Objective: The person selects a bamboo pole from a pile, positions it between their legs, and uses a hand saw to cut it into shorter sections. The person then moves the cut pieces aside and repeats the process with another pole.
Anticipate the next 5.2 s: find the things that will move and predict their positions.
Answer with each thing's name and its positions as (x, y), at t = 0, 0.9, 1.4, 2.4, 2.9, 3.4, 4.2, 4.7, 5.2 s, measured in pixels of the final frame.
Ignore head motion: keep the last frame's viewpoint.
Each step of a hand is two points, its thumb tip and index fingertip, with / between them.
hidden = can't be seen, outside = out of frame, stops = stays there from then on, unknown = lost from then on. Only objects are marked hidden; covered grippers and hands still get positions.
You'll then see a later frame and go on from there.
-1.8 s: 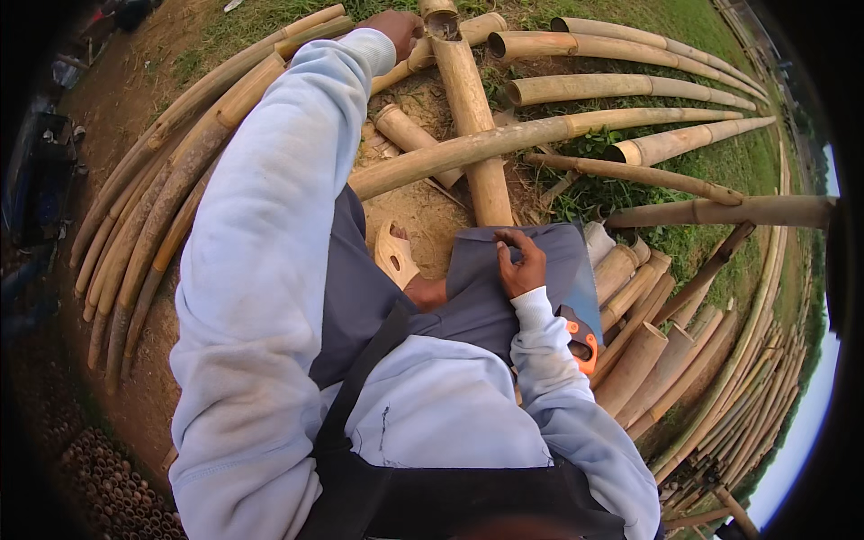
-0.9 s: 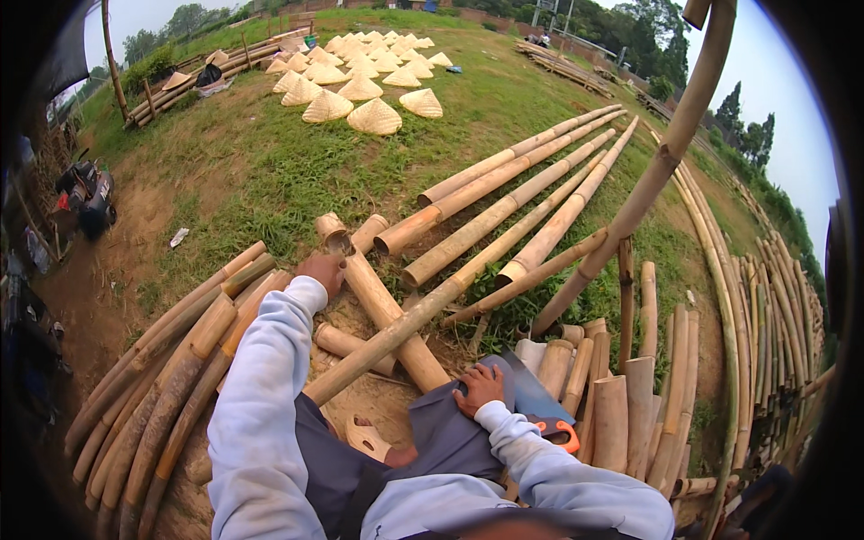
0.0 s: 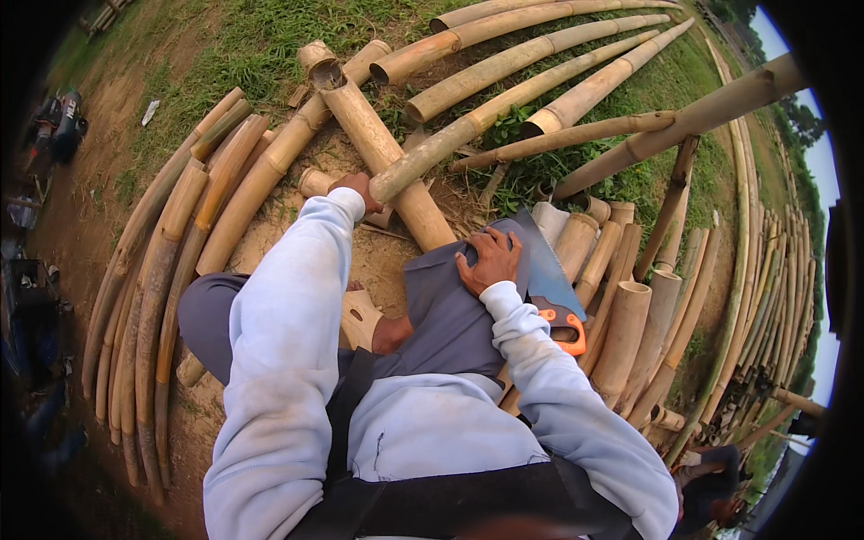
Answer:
long bamboo pole: (499, 105) (410, 107) (355, 202) (243, 325) (208, 318) (216, 317) (223, 311) (216, 296) (224, 299)
left hand: (382, 212)/(364, 192) (187, 304)/(181, 267) (204, 374)/(191, 349) (218, 370)/(202, 355) (185, 372)/(155, 362) (240, 323)/(208, 303) (240, 325)/(219, 303) (214, 328)/(196, 310) (219, 332)/(196, 310)
right hand: (459, 256)/(469, 239) (456, 256)/(464, 239) (448, 224)/(450, 193) (427, 185)/(404, 160) (277, 246)/(266, 242) (266, 267)/(243, 258) (360, 212)/(327, 182) (333, 216)/(311, 193) (344, 222)/(312, 192)

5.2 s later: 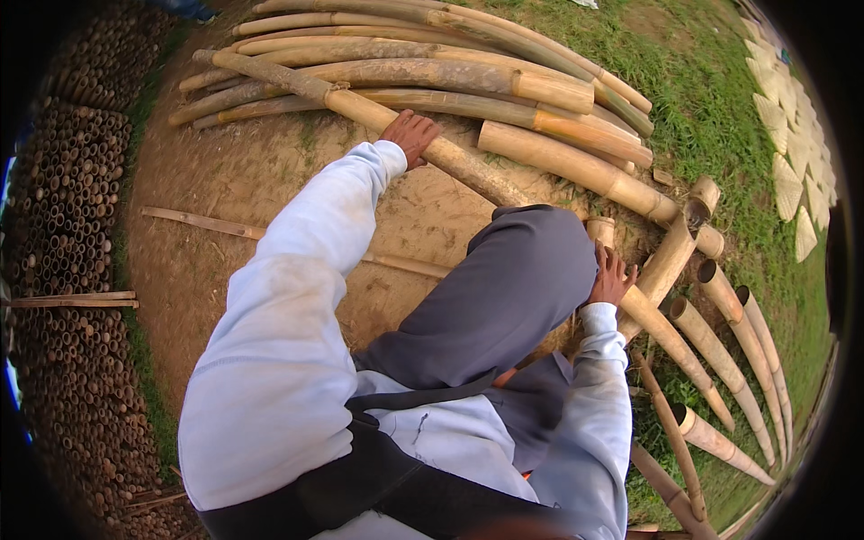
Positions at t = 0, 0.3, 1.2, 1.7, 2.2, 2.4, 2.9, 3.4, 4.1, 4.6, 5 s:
long bamboo pole: (502, 193) (501, 192) (487, 186) (485, 185) (490, 190) (484, 195) stops
thin bamboo measuring strip: (251, 232) (251, 232) (285, 240) (285, 242) (300, 213) (288, 192) (290, 233) (288, 201) (315, 118) (319, 119) (332, 119)
left hand: (420, 162)/(437, 130) (419, 161)/(437, 126) (367, 248)/(349, 261) (375, 247)/(362, 254) (354, 205)/(333, 216) (334, 176)/(334, 176) (438, 182)/(441, 165) (371, 177)/(379, 172) (406, 113)/(407, 114) stops
right hand: (576, 274)/(600, 238) (581, 278)/(606, 244) (578, 279)/(605, 243) (581, 281)/(604, 247) (590, 273)/(608, 247) (599, 260)/(623, 235) (552, 201)/(571, 172) (594, 242)/(595, 225) (585, 252)/(588, 231) (584, 247)/(589, 224) (586, 243)/(592, 218)

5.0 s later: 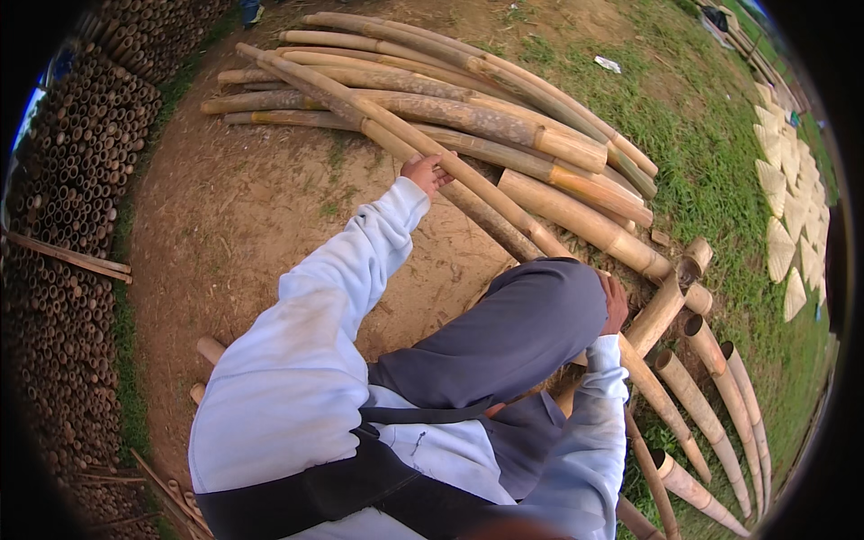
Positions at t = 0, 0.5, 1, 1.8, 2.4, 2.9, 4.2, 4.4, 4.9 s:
thin bamboo measuring strip: (416, 139) (413, 144) (409, 142) (407, 141) (410, 141) (413, 143) (439, 148) (446, 150) (446, 157)
left hand: (437, 153)/(439, 150) (440, 161)/(436, 172) (434, 150)/(402, 168) (438, 148)/(427, 163) (432, 148)/(425, 161) (438, 149)/(427, 164) (488, 178)/(450, 168) (541, 241)/(547, 195) (529, 259)/(538, 227)
right hand: (585, 290)/(593, 268) (576, 291)/(580, 273) (576, 291)/(578, 273) (576, 290)/(577, 270) (582, 285)/(579, 267) (580, 287)/(578, 272) (595, 307)/(600, 277) (596, 303)/(600, 273) (592, 310)/(598, 279)

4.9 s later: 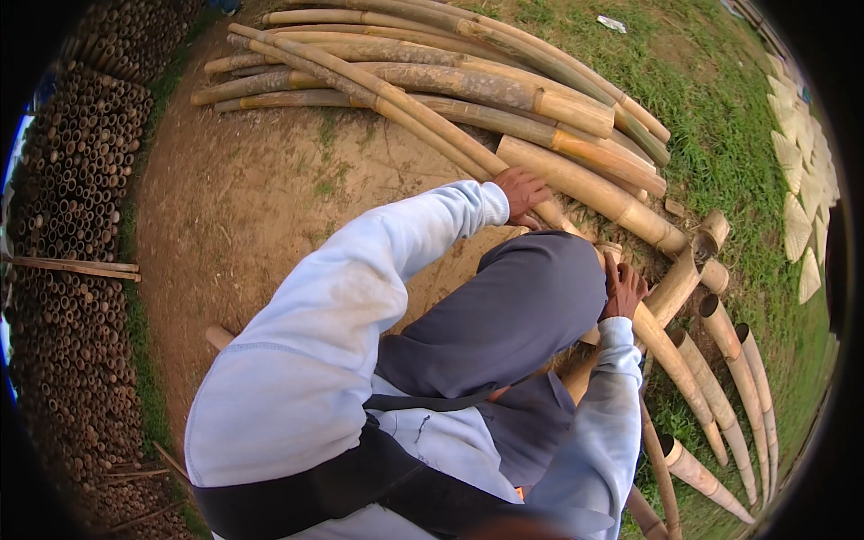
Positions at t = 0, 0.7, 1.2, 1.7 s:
thin bamboo measuring strip: (439, 126) (436, 122) (435, 120) (469, 148)
left hand: (534, 231)/(542, 197) (532, 223)/(545, 193) (544, 205)/(552, 193) (533, 206)/(542, 197)

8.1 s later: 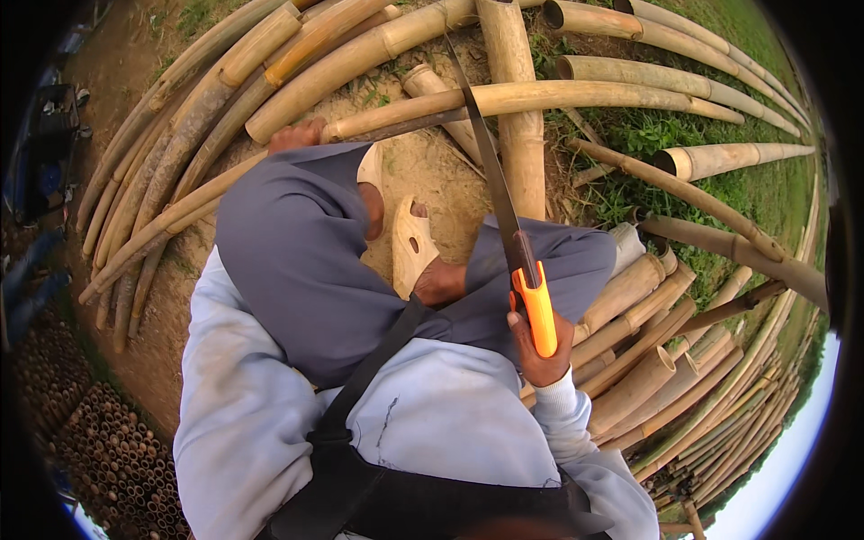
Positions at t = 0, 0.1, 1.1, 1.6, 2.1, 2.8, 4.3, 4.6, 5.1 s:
thin bamboo measuring strip: (243, 171) (241, 172) (155, 260) (159, 285) (218, 284) (164, 364) stops
hand saw with orange handle: (513, 236) (509, 219) (486, 104) (489, 105) (488, 112) (486, 118) (479, 125) (499, 234) (495, 229)
left hand: (332, 144)/(318, 129) (332, 145)/(319, 129) (306, 140)/(295, 137) (268, 188)/(249, 179) (260, 255)/(250, 247) (404, 121)/(396, 79) (399, 112)/(389, 89) (396, 114)/(388, 91) (391, 110)/(388, 89)
right hand: (507, 304)/(511, 293) (503, 280)/(508, 272) (510, 170)/(513, 182) (513, 170)/(516, 182) (503, 179)/(508, 192) (483, 186)/(489, 187) (475, 206)/(484, 210) (495, 302)/(500, 287) (489, 293)/(495, 270)

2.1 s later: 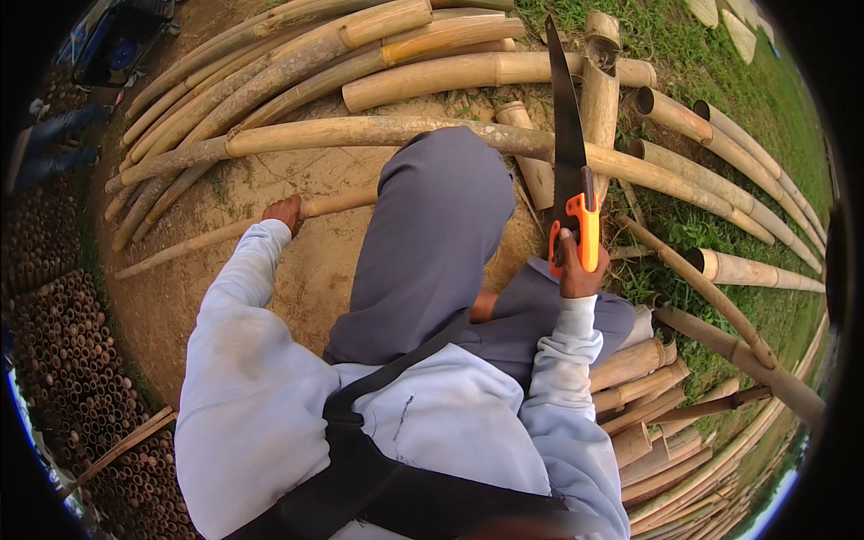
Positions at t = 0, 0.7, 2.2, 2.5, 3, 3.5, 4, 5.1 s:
long bamboo pole: (405, 131) (518, 142) (517, 133) (517, 135) (518, 133) (518, 133) (518, 136) (515, 126)
thin bamboo measuring strip: (254, 225) (171, 276) stops
hand saw with orange handle: (571, 169) (568, 173) (561, 176) (549, 276) (549, 270) (555, 161) (558, 213) (544, 184)
left hand: (298, 219)/(292, 207) (491, 149)/(498, 109) (487, 139)/(486, 116) (482, 140)/(484, 117) (479, 135)/(484, 116) (484, 148)/(485, 120) (486, 146)/(485, 124) (488, 138)/(483, 113)
right hand: (564, 231)/(563, 244) (546, 231)/(549, 233) (535, 245)/(539, 252) (528, 335)/(536, 322) (528, 323)/(538, 305) (526, 222)/(533, 223) (531, 277)/(533, 279) (516, 251)/(524, 263)

